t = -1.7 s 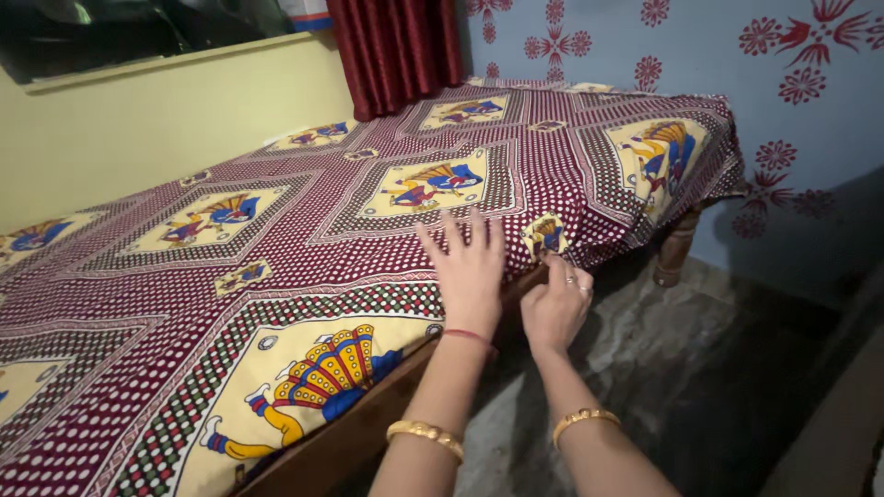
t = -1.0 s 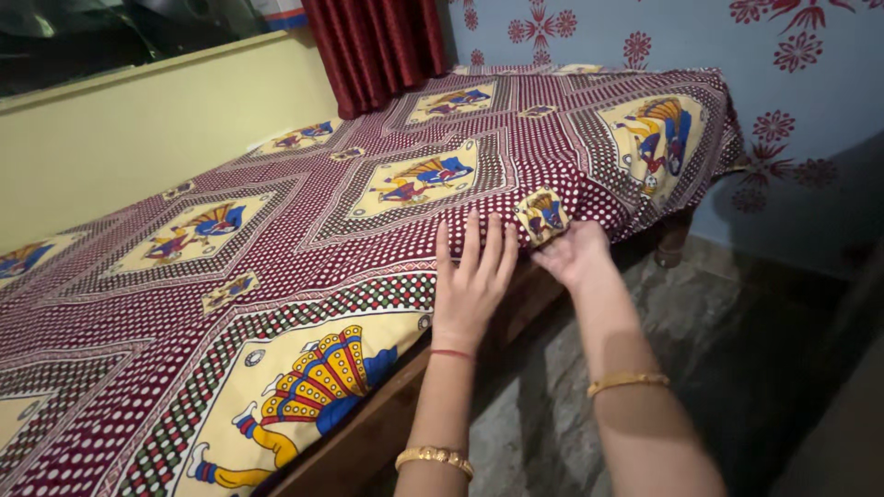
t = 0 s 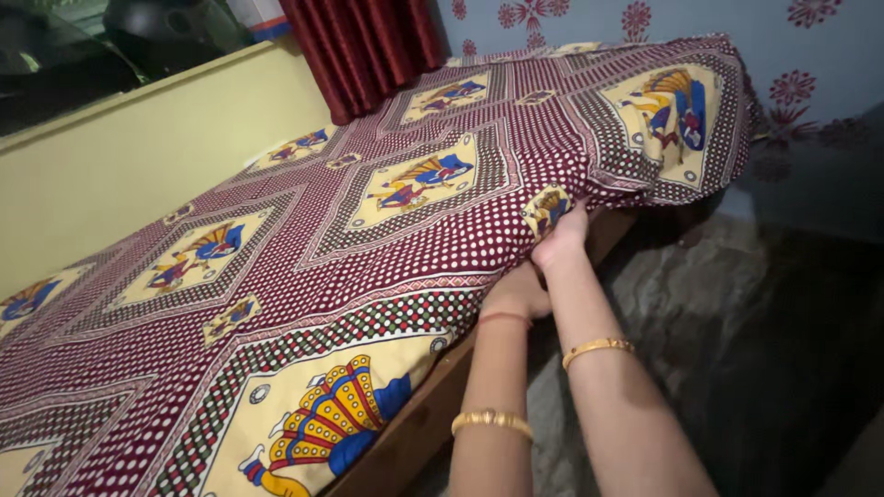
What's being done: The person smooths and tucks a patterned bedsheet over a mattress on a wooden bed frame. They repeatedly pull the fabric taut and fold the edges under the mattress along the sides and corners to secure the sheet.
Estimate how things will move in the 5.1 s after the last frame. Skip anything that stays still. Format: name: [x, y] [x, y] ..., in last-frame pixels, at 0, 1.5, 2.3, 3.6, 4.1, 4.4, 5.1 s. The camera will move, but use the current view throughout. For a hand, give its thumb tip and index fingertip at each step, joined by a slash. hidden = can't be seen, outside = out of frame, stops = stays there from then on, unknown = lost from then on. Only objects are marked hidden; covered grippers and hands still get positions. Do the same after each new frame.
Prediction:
maroon patterned bedsheet: [304, 237] [306, 238] [296, 235] [279, 283] [252, 298] [243, 297] [265, 262]
left hand: [570, 285]/[536, 261] [570, 262]/[532, 279] [558, 319]/[535, 271] [448, 442]/[438, 399] [355, 413]/[342, 331] [345, 382]/[331, 330] [363, 283]/[346, 274]
right hand: [584, 190]/[543, 176] [619, 198]/[638, 185] [550, 214]/[535, 171] [441, 361]/[343, 299] [424, 364]/[336, 311] [405, 343]/[347, 315] [375, 290]/[360, 259]

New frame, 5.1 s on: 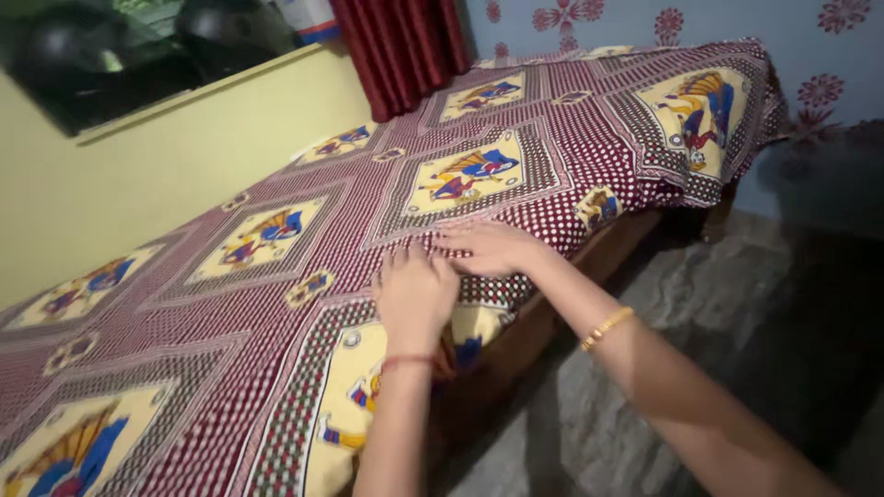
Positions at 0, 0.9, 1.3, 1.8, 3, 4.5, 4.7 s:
maroon patterned bedsheet: [345, 235] [415, 173] [430, 163] [442, 151] [466, 129] [439, 150] [424, 161]
left hand: [439, 256]/[418, 249] [542, 177]/[525, 163] [550, 170]/[532, 153] [535, 161]/[529, 155] [622, 166]/[608, 128] [634, 248]/[622, 207] [625, 245]/[616, 204]
right hand: [442, 265]/[426, 236] [598, 114]/[606, 102] [693, 116]/[709, 111] [703, 144]/[701, 164] [668, 102]/[675, 133] [746, 122]/[745, 140] [722, 168]/[707, 190]

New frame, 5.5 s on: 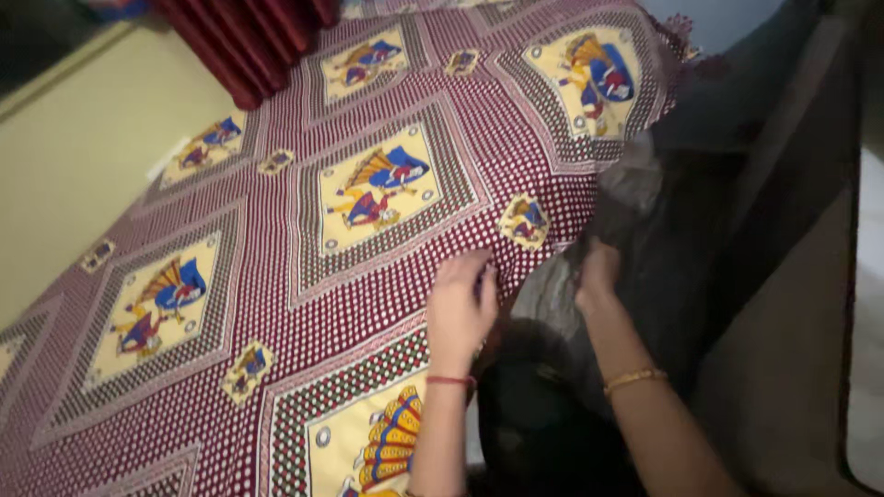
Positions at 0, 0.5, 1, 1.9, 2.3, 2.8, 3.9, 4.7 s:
maroon patterned bedsheet: [304, 228] [294, 255] [295, 245] [311, 236] [315, 239] [311, 243] [279, 248] [305, 244]
left hand: [490, 271]/[487, 255] [477, 276]/[455, 248] [495, 301]/[457, 252] [489, 279]/[484, 236] [497, 314]/[495, 270] [468, 355]/[466, 353] [460, 335]/[453, 326] [480, 335]/[471, 318]
right hand: [595, 237]/[584, 241] [549, 224]/[535, 223] [554, 230]/[533, 229] [518, 279]/[492, 276] [480, 277]/[460, 278] [481, 267]/[456, 265] [454, 267]/[456, 246] [501, 269]/[496, 236]

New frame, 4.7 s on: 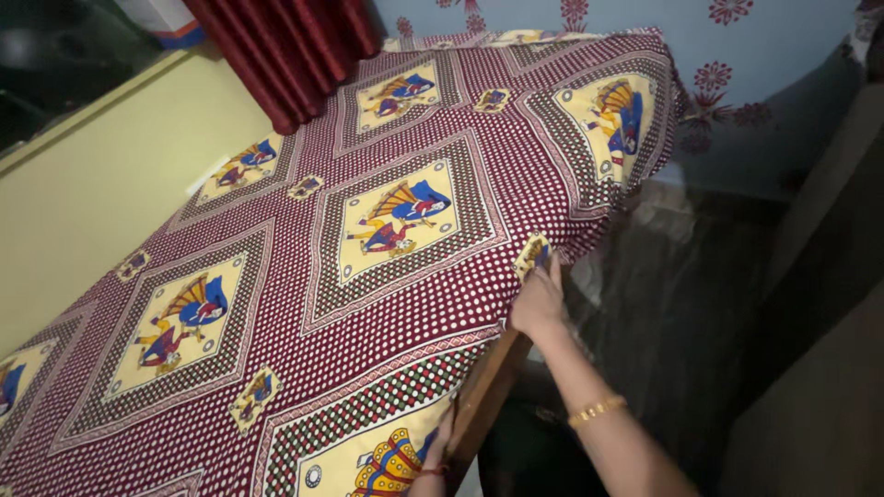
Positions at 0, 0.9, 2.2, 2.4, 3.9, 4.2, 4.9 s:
maroon patterned bedsheet: [318, 262] [331, 240] [344, 208] [345, 207] [286, 273] [262, 322] [209, 366]
left hand: [485, 360]/[478, 342] [508, 255]/[490, 220] [500, 258]/[494, 209] [499, 263]/[493, 213] [406, 469]/[364, 411] [385, 464]/[356, 422] [363, 464]/[349, 416]
right hand: [507, 294]/[504, 261] [497, 263]/[501, 240] [537, 237]/[545, 196] [538, 235]/[540, 195] [445, 395]/[416, 343] [450, 422]/[399, 358] [411, 399]/[374, 370]

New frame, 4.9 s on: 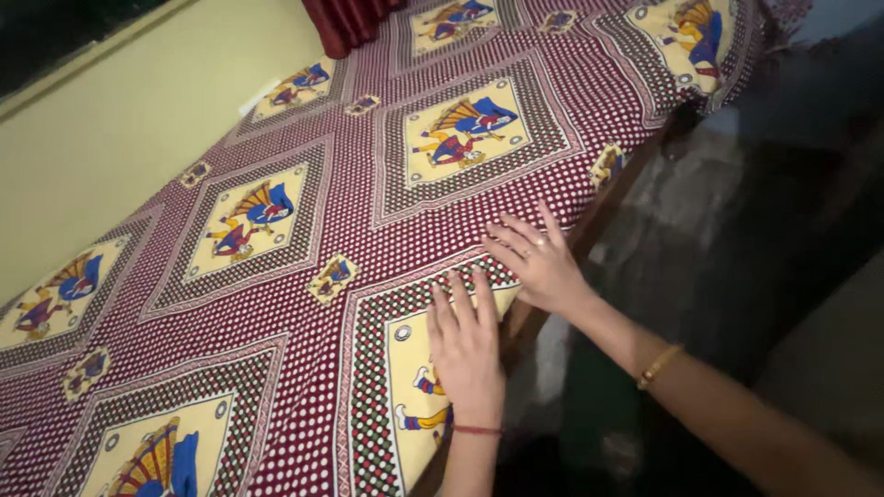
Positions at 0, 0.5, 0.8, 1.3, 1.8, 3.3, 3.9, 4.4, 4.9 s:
maroon patterned bedsheet: [345, 214] [308, 259] [294, 271] [282, 295] [288, 305] [241, 368] [223, 403] [209, 406] [215, 400]
left hand: [479, 315]/[472, 270] [498, 351]/[462, 298] [409, 424]/[395, 374] [416, 410]/[404, 372] [380, 448]/[360, 414] outside/[278, 492] outside outside outside
right hand: [510, 279]/[485, 243] [503, 312]/[479, 265] [494, 319]/[475, 276] [448, 372]/[409, 352] [429, 355]/[417, 345] [368, 484]/[314, 470] outside/[288, 489] outside outside

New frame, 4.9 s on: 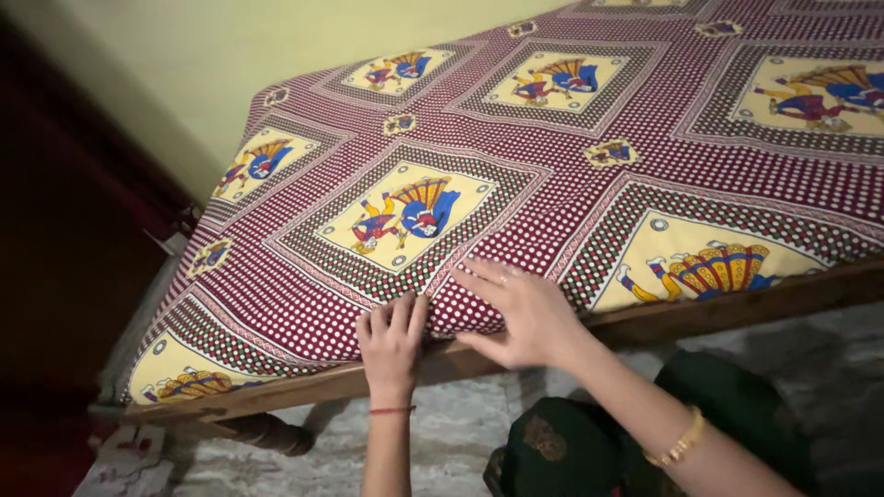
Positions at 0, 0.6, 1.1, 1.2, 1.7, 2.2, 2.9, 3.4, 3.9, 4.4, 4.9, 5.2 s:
maroon patterned bedsheet: [525, 173] [542, 156] [540, 170] [530, 172] [506, 201] [546, 186] [587, 200] [599, 184] [682, 166] [703, 178] [743, 169] [766, 177]
left hand: [416, 321]/[418, 293] [458, 301]/[443, 263] [499, 171]/[483, 152] [451, 153]/[424, 145] [553, 162]/[542, 144] [516, 176]/[502, 159] [496, 198]/[478, 180] [682, 248]/[673, 223] [726, 237]/[721, 204] [714, 240]/[707, 211] [883, 291]/outside outside/[882, 328]
right hand: [464, 334]/[460, 276] [683, 167]/[726, 142] [642, 157]/[663, 139] [695, 140]/[727, 127] [633, 176]/[644, 157] [567, 228]/[564, 201] [672, 202]/[696, 183] [673, 211]/[697, 191] [717, 236]/[722, 218] outside [818, 329]/[820, 345] [848, 287]/[844, 318]

